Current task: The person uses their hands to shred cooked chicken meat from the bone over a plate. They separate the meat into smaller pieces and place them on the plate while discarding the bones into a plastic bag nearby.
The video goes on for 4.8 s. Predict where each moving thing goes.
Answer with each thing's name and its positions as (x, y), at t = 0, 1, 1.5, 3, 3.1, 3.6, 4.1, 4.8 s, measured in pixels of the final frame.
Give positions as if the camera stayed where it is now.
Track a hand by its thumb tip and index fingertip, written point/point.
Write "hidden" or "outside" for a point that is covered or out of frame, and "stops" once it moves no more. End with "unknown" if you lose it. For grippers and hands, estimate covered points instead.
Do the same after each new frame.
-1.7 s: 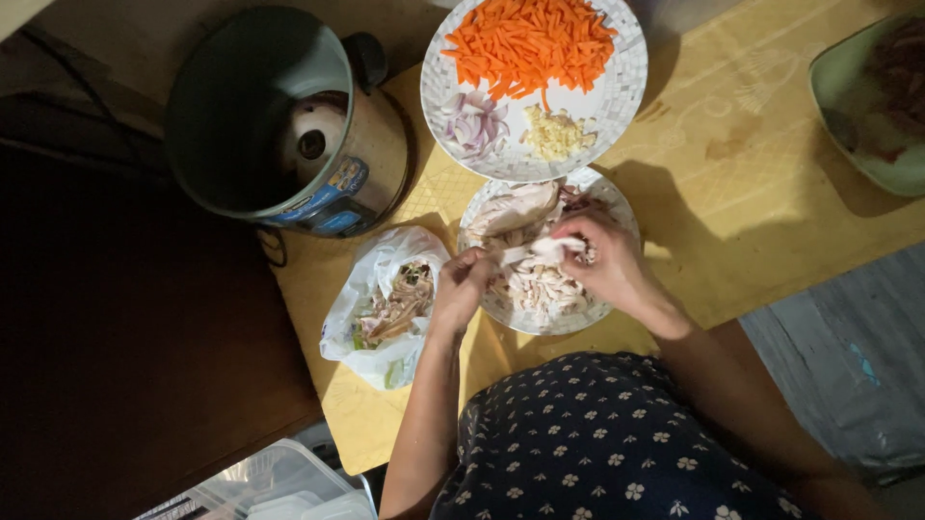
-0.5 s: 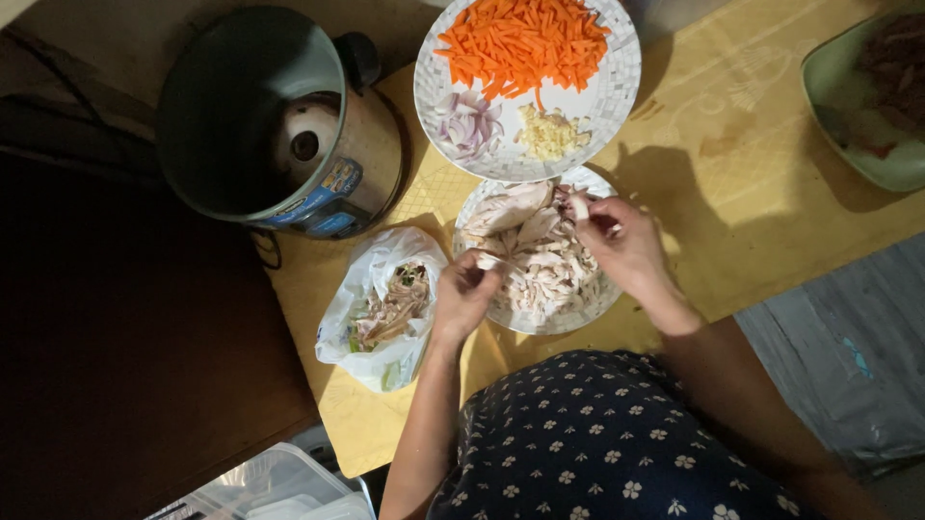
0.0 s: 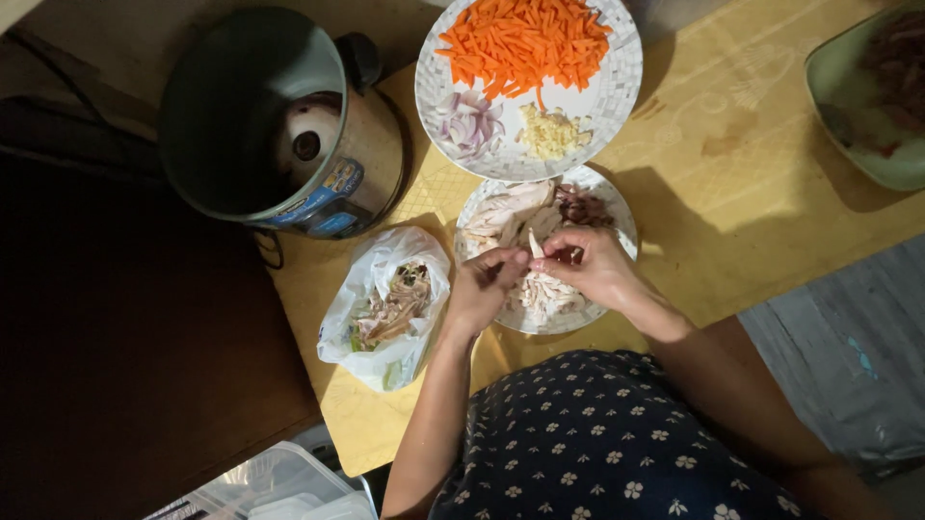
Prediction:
chunk of cooked white chicken: (545, 221) (545, 221) (545, 222) (537, 239) (533, 239) (500, 238) (525, 254) (499, 250)
left hand: (528, 258)/(530, 255) (506, 266)/(506, 262) (555, 238)/(536, 231) (542, 258)/(533, 242) (538, 256)/(534, 247) (493, 249)/(500, 239) (529, 271)/(520, 261) (491, 255)/(493, 244)
right hand: (544, 269)/(546, 255) (550, 270)/(547, 264) (591, 248)/(588, 239) (536, 254)/(539, 234) (538, 253)/(538, 236) (555, 243)/(551, 226) (528, 265)/(533, 257) (566, 228)/(566, 208)

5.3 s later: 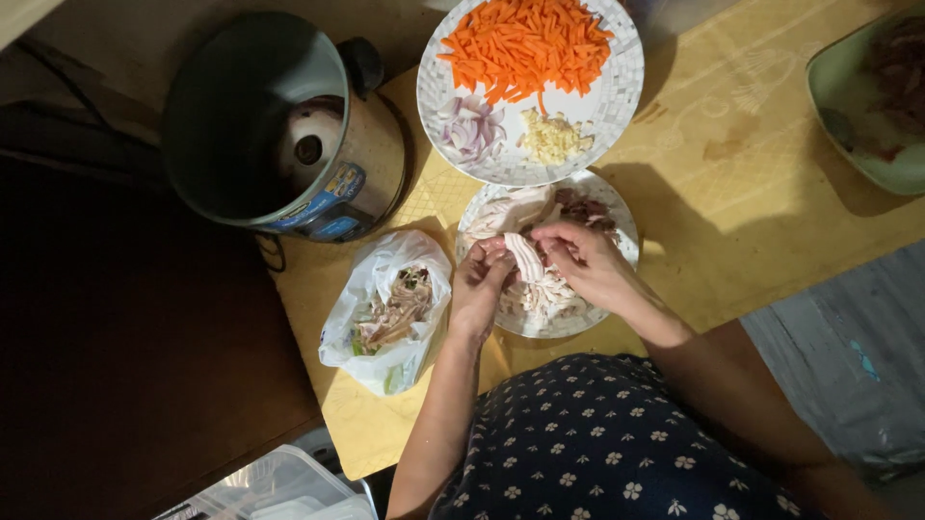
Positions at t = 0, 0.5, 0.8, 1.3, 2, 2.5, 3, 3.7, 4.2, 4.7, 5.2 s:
chunk of cooked white chicken: (523, 256) (534, 257) (531, 270) (542, 283) (547, 260) (536, 252) (554, 256) (542, 264) (558, 256) (555, 251) hidden
left hand: (514, 256)/(508, 242) (529, 261)/(522, 254) (535, 278)/(535, 279) (524, 261)/(526, 259) (560, 263)/(538, 253) (514, 257)/(508, 254) (547, 264)/(546, 255) (499, 268)/(513, 270) (558, 269)/(554, 258) (532, 272)/(531, 266) (538, 288)/(533, 282)
right hand: (552, 244)/(538, 234) (538, 271)/(545, 250) (540, 292)/(545, 273) (543, 277)/(551, 281) (559, 267)/(557, 256) (574, 249)/(569, 234) (564, 261)/(559, 235) (577, 262)/(568, 237) (567, 266)/(557, 226) (576, 259)/(558, 219) (570, 256)/(557, 239)

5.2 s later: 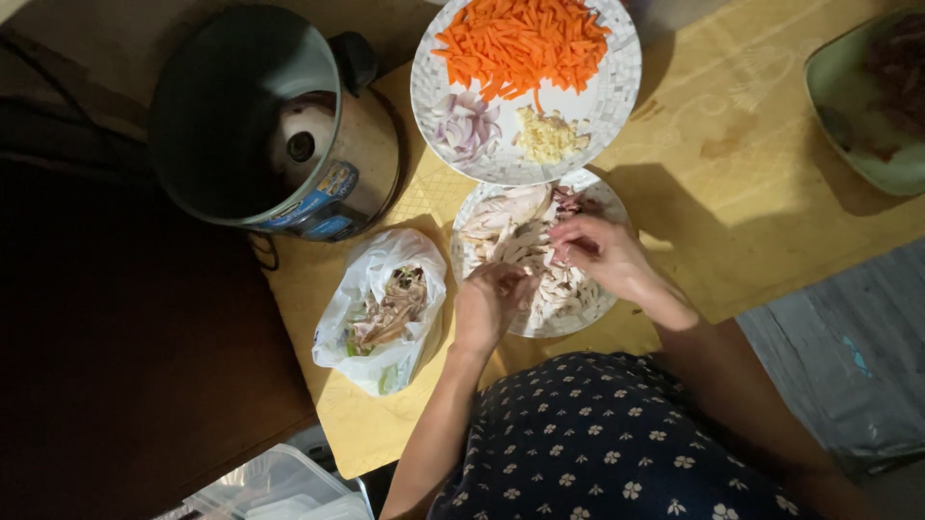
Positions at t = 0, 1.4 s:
large cooked chicken breast piece: (507, 211) (524, 229)
left hand: (534, 286)/(529, 280) (520, 239)/(504, 238)
right hand: (567, 254)/(553, 237) (537, 239)/(538, 213)

